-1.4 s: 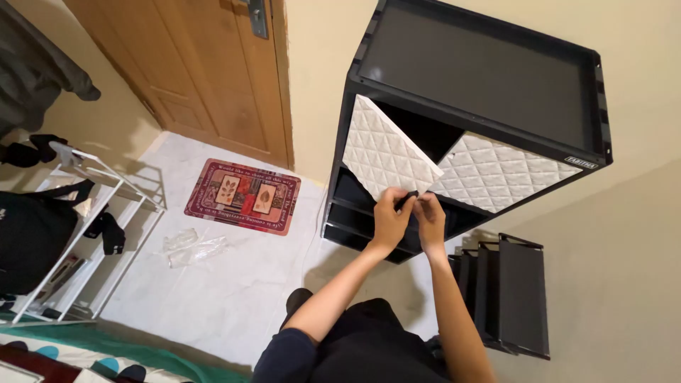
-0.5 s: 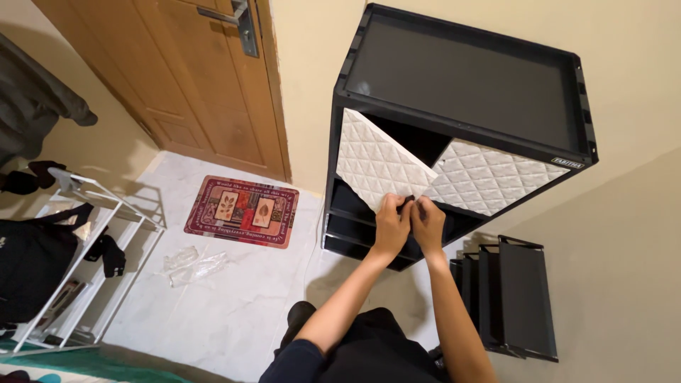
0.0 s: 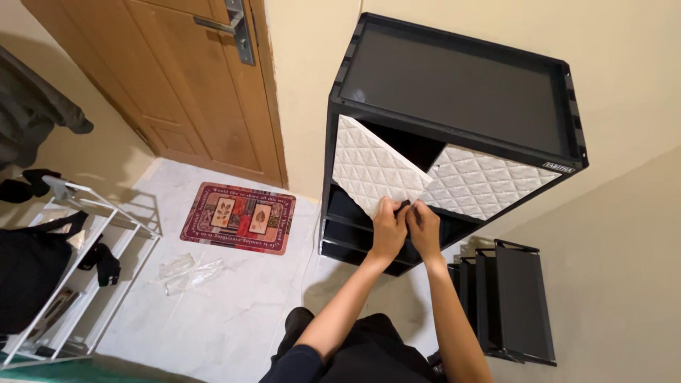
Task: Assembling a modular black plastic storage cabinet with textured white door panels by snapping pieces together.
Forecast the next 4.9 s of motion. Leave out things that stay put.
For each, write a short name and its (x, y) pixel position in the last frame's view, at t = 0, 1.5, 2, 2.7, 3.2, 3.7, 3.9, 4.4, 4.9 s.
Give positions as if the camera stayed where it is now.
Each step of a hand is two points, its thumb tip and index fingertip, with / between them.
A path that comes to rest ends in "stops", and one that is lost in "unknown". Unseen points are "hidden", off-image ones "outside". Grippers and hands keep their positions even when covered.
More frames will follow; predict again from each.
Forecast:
small black door handle: (402, 207) (407, 201) (411, 196) (402, 206) (398, 204) (401, 204) stops
left hand: (406, 205)/(398, 206) (410, 203)/(405, 203) (412, 199)/(407, 199) (395, 216)/(392, 212) (396, 213)/(393, 210) (399, 210)/(395, 209) (397, 212)/(395, 209) (407, 200)/(430, 158) (411, 200)/(423, 164)
right hand: (408, 207)/(411, 212) (411, 204)/(415, 207) (414, 197)/(414, 193) (399, 215)/(399, 210) (398, 212)/(400, 211) (400, 214)/(401, 207) (393, 217)/(401, 209) (387, 210)/(402, 206) (391, 207)/(407, 202)

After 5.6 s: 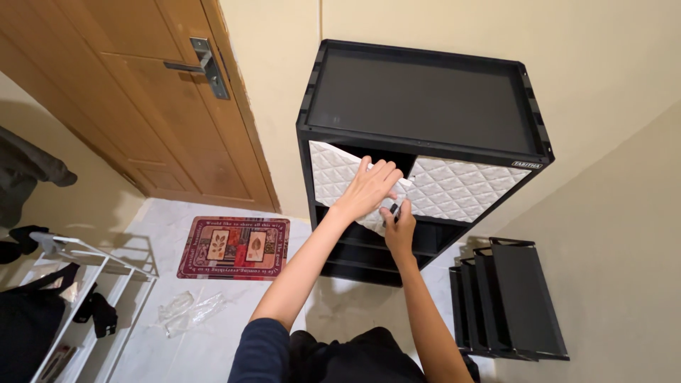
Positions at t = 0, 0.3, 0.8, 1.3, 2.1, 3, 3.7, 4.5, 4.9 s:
small black door handle: (394, 211) (392, 211) (390, 213) (391, 211) (393, 207) (399, 190) stops
left hand: (393, 191)/(395, 178) (395, 191)/(397, 176) (394, 192)/(396, 177) (393, 192)/(394, 177) (394, 188)/(397, 174) (396, 167)/(398, 134) (415, 168)/(408, 138) (409, 166)/(404, 140) (411, 163)/(401, 137)
right hand: (381, 206)/(397, 210) (379, 217)/(395, 214) (376, 218)/(390, 217) (380, 213)/(392, 207) (380, 211)/(395, 205) (392, 196)/(399, 196) (395, 194)/(399, 199) (409, 210)/(409, 206) (410, 226)/(409, 222)

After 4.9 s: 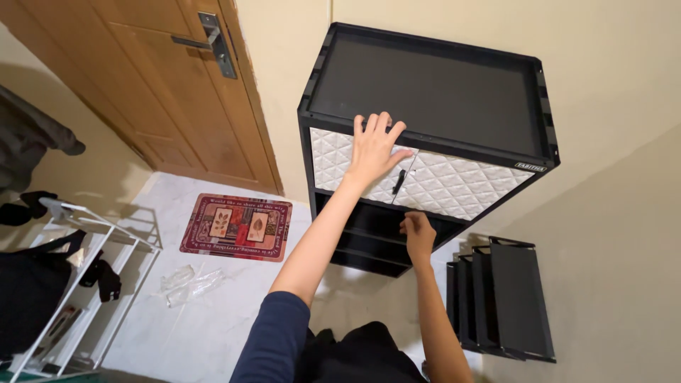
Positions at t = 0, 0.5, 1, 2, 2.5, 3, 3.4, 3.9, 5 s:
white quilted door panel: (356, 167) (356, 167) (356, 167) (356, 167) (356, 167) (360, 166) (348, 176) (333, 193) (333, 193)
small black door handle: (399, 182) (399, 182) (399, 182) (399, 182) (399, 182) (397, 183) (366, 220) hidden hidden
left hand: (412, 154)/(403, 127) (408, 150)/(400, 125) (411, 149)/(394, 127) (406, 150)/(389, 127) (423, 194)/(423, 189) (403, 188)/(389, 178) (377, 214)/(366, 217) (367, 232)/(347, 223) (411, 177)/(410, 177)
right hand: (408, 218)/(407, 213) (416, 222)/(416, 218) (426, 214)/(427, 208) (510, 120)/(527, 110) (511, 121)/(521, 120) (503, 127)/(522, 119) (500, 129)/(519, 118) (503, 128)/(521, 118) (507, 134)/(526, 122)

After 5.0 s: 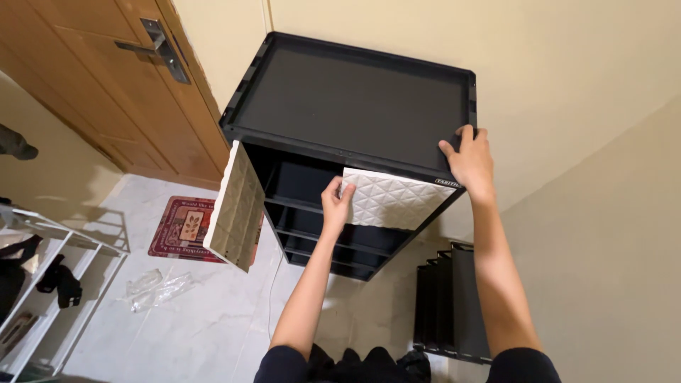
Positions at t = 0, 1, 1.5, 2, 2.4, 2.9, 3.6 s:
white quilted door panel: (393, 199) (417, 230) (427, 234) (430, 249) (430, 249) (456, 253) (443, 253)
left hand: (354, 184)/(353, 183) (400, 261)/(404, 244) (408, 273)/(421, 244) (447, 135)/(437, 113) (438, 143)/(428, 121) (439, 142)/(426, 131) (440, 139)/(425, 123)
right hand: (440, 143)/(460, 132) (446, 138)/(458, 129) (445, 136)/(458, 130) (446, 140)/(454, 130) (455, 138)/(461, 125) (461, 228)/(465, 214) (447, 227)/(457, 216)

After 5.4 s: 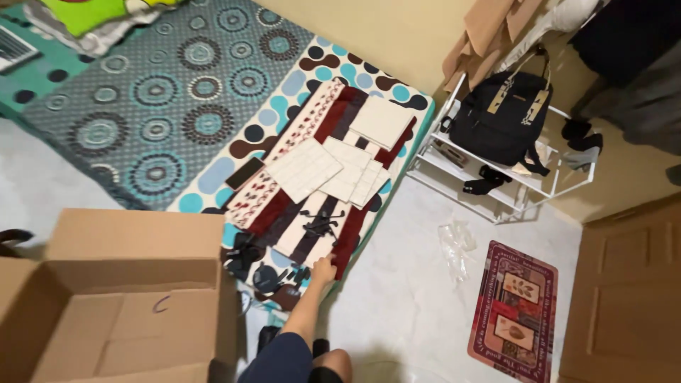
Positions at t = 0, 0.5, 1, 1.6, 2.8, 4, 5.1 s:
small black door handle: hidden (337, 231) (394, 232) outside outside outside outside
left hand: (336, 264)/(336, 252) (347, 241)/(350, 236) (386, 245)/(390, 241) outside outside outside outside

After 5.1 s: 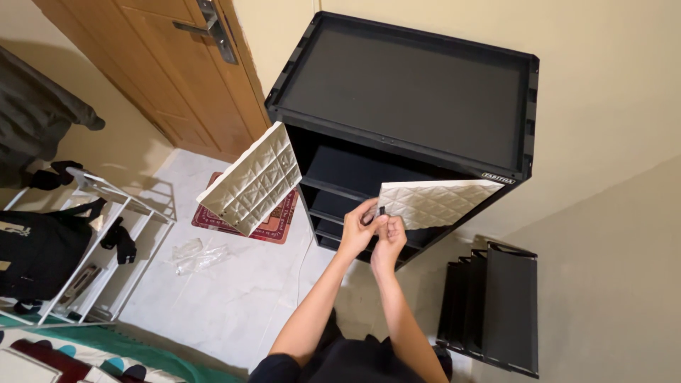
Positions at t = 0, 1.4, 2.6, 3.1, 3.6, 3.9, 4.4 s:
left hand: (387, 217)/(382, 200) (377, 228)/(376, 211) (373, 222)/(375, 209) (375, 221)/(379, 210) (378, 221)/(379, 211) (378, 218)/(376, 201) (381, 211)/(379, 192)
right hand: (384, 217)/(381, 223) (377, 226)/(382, 218) (382, 221)/(386, 221) (383, 221)/(388, 221) (387, 219)/(392, 219) (384, 217)/(391, 217) (378, 205)/(378, 185)

